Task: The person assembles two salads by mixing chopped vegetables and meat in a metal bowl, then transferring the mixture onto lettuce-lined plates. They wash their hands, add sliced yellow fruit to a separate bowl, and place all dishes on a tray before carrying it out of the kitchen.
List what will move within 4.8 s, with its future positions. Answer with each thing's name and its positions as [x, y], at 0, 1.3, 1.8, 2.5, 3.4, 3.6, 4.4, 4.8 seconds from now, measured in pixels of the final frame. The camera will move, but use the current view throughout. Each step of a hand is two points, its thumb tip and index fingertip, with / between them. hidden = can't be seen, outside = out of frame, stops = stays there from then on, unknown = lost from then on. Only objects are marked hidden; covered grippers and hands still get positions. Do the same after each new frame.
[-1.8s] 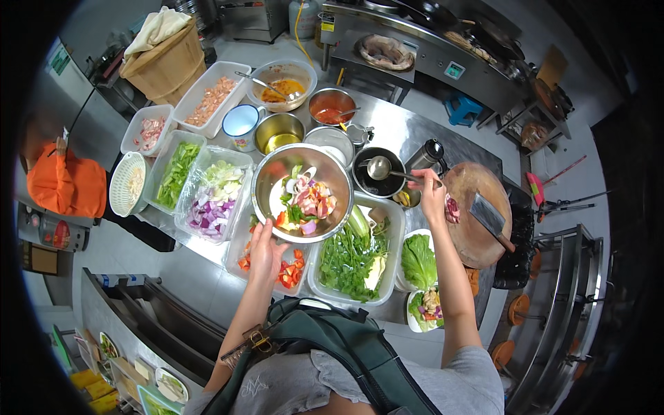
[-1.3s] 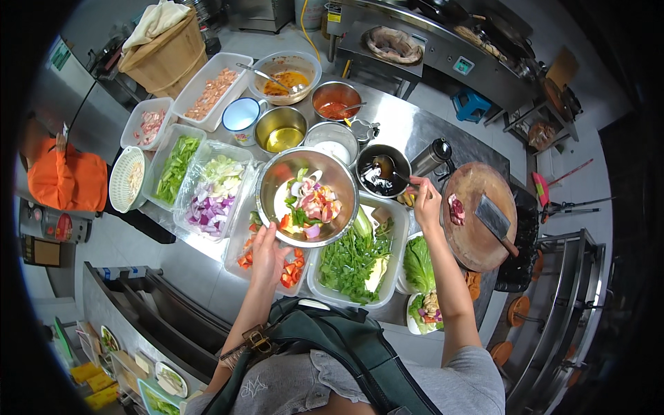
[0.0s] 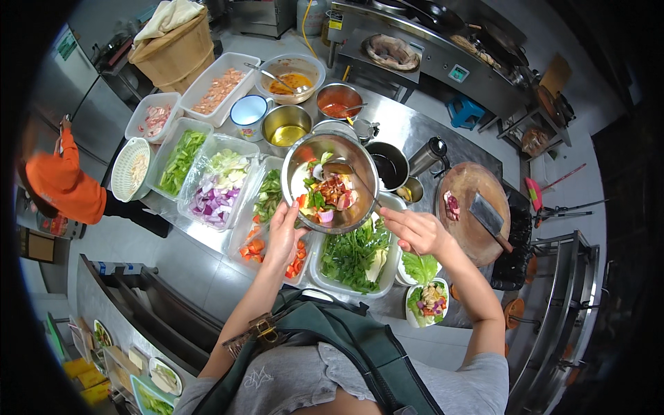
stainless steel mixing bowl: [330, 184] [220, 301] [192, 345] [217, 358] [225, 335] [228, 337] [220, 334] [221, 328]
long-handled metal ladle: [363, 187] [226, 354] [217, 386] [230, 366] [222, 359] [243, 380] [233, 329] [233, 361]
left hand: [294, 202]/[302, 196] [208, 337]/[211, 322] [196, 376]/[196, 362] [213, 381]/[217, 371] [220, 367]/[223, 354] [220, 366]/[225, 355] [217, 362]/[220, 351] [217, 360]/[219, 349]
right hand: [391, 237]/[388, 221] [263, 373]/[255, 363] [254, 399]/[245, 394] [248, 370]/[244, 361] [253, 376]/[250, 370] [280, 390]/[271, 384] [247, 318]/[243, 320] [256, 372]/[245, 365]

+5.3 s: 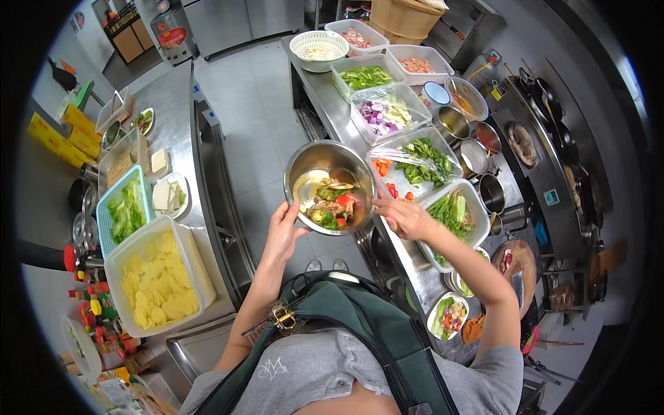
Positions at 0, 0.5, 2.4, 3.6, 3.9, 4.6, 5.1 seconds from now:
stainless steel mixing bowl: [330, 188] [336, 184] [359, 192] [401, 228] [442, 249] [473, 280] [469, 276]
long-handled metal ladle: [365, 194] [382, 190] [404, 203] [453, 262] [563, 337] [568, 353] [522, 337]
left hand: [296, 201]/[306, 199] [301, 202]/[312, 199] [314, 219]/[324, 209] [354, 233]/[362, 229] [402, 244]/[409, 244] [445, 289]/[447, 281] [440, 286]/[443, 278]
right hand: [381, 216]/[379, 209] [419, 185]/[397, 190] [456, 265]/[431, 242] [506, 283]/[489, 289] [571, 372]/[564, 365] [563, 356]/[571, 350] [494, 353]/[506, 340]

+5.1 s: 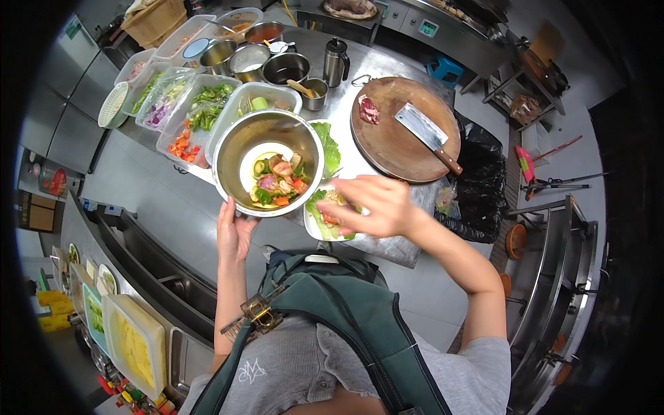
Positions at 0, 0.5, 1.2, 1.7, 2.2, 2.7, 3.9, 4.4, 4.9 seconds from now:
stainless steel mixing bowl: [268, 163] [241, 180] [226, 184] [268, 163] [298, 166] [330, 168] [301, 171] [296, 169] [285, 167]
long-handled metal ladle: [419, 176] [250, 210] [235, 218] [269, 200] [297, 204] [336, 207] [338, 190] [324, 193] [303, 216]
white plate lined with a lettuce leaf: [325, 150] [325, 150] [336, 148] [419, 244] [395, 231] stops
left hand: [228, 198]/[238, 188] [212, 224]/[220, 212] [199, 232]/[207, 219] [227, 201]/[238, 190] [251, 199]/[262, 188] [283, 196]/[294, 188] [268, 208]/[280, 200] [276, 214]/[279, 200] [269, 220]/[272, 207]
right hand: [340, 230]/[328, 204] [334, 181]/[330, 172] [366, 154]/[366, 156] [438, 259]/[437, 260] [414, 250]/[415, 253] [346, 261]/[338, 238] [358, 239]/[360, 222] [336, 253]/[342, 235] [330, 268]/[334, 251]

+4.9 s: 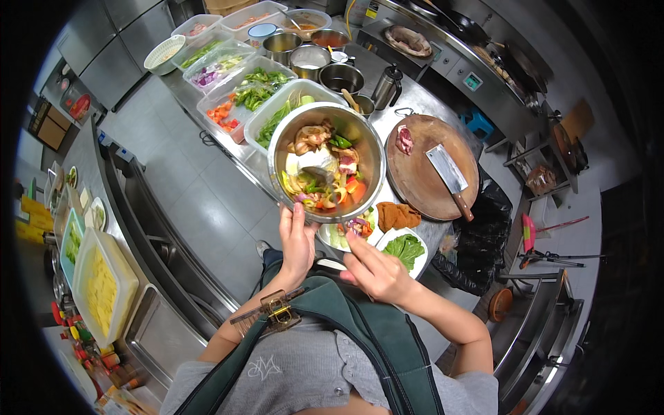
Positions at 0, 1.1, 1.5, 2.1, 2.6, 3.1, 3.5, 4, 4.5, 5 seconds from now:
stainless steel mixing bowl: [327, 162] [324, 155] [327, 159] [332, 160] [330, 162] [343, 167] [345, 167] [345, 169] [350, 173] [350, 172]
long-handled metal ladle: [336, 209] [337, 189] [361, 180] [355, 192] [386, 185] [385, 188] [393, 187] [385, 199] stops
left hand: [296, 206]/[303, 194] [293, 208]/[298, 193] [294, 207]/[301, 193] [296, 204]/[305, 192] [298, 205]/[305, 193] [308, 205]/[315, 191] [312, 205]/[320, 193] [313, 207]/[321, 194] [317, 210]/[325, 198] [317, 210]/[325, 199]
right hand: [345, 264]/[355, 249] [354, 257]/[361, 238] [363, 244]/[375, 230] [363, 251]/[377, 234] [388, 241]/[397, 228] [403, 250]/[401, 231] [412, 251]/[418, 232] [406, 259]/[398, 243] [411, 264]/[404, 247] [401, 258]/[396, 241]

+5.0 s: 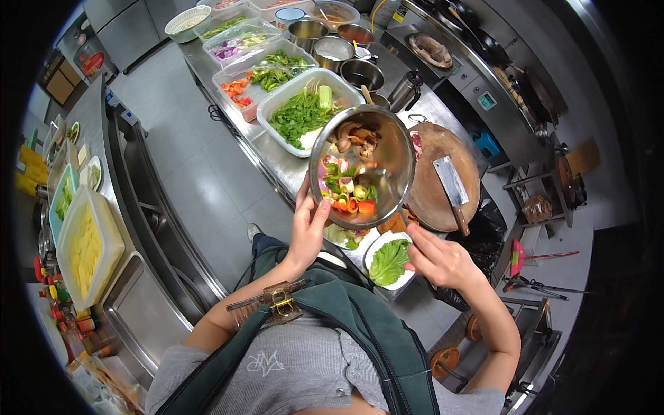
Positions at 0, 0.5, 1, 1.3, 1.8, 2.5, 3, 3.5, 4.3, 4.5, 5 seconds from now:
long-handled metal ladle: [397, 202] [401, 197] [398, 186] [397, 189] [407, 197] [389, 197] [383, 192] [391, 202] [390, 191] [384, 196] [383, 211]
left hand: [323, 200]/[332, 190] [315, 195]/[323, 182] [322, 196]/[331, 186] [323, 197]/[331, 184] [318, 194]/[327, 183] [318, 197]/[327, 183] [323, 195]/[332, 182] [313, 186]/[322, 184] [316, 188]/[325, 187] [311, 187]/[323, 185] [306, 184]/[318, 182]
right hand: [402, 260]/[401, 243] [409, 253]/[422, 240] [392, 253]/[407, 239] [391, 255]/[404, 240] [414, 247]/[418, 238] [394, 250]/[402, 240] [383, 256]/[398, 242] [397, 252]/[410, 236] [433, 192]/[414, 203] [405, 226]/[405, 226] [392, 262]/[408, 247]

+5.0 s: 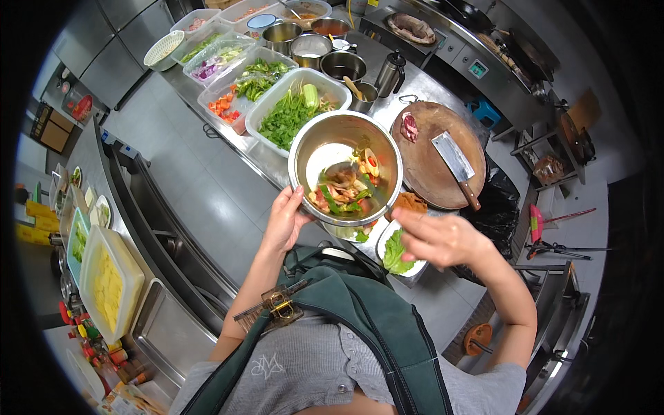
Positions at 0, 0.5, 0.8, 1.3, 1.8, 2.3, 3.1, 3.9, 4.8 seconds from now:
stainless steel mixing bowl: [345, 168] [336, 169] [349, 169] [358, 171] [346, 170] [340, 161] [346, 161] [343, 161] [342, 150]
long-handled metal ladle: [378, 200] [374, 202] [396, 179] [384, 179] [384, 175] [375, 193] [346, 200] [409, 184] [383, 178]
left hand: [300, 186]/[313, 182] [308, 185]/[319, 188] [311, 188]/[322, 184] [309, 191]/[320, 187] [303, 186]/[313, 181] [296, 189]/[309, 183] [302, 191]/[312, 180] [299, 193]/[309, 183] [302, 186]/[306, 169]
right hand: [395, 251]/[409, 233] [417, 188]/[403, 204] [434, 175]/[420, 191] [385, 225]/[397, 217] [396, 221]/[406, 214] [389, 257]/[405, 242] [367, 272]/[385, 258] [421, 263]/[439, 243] [391, 263]/[413, 243]

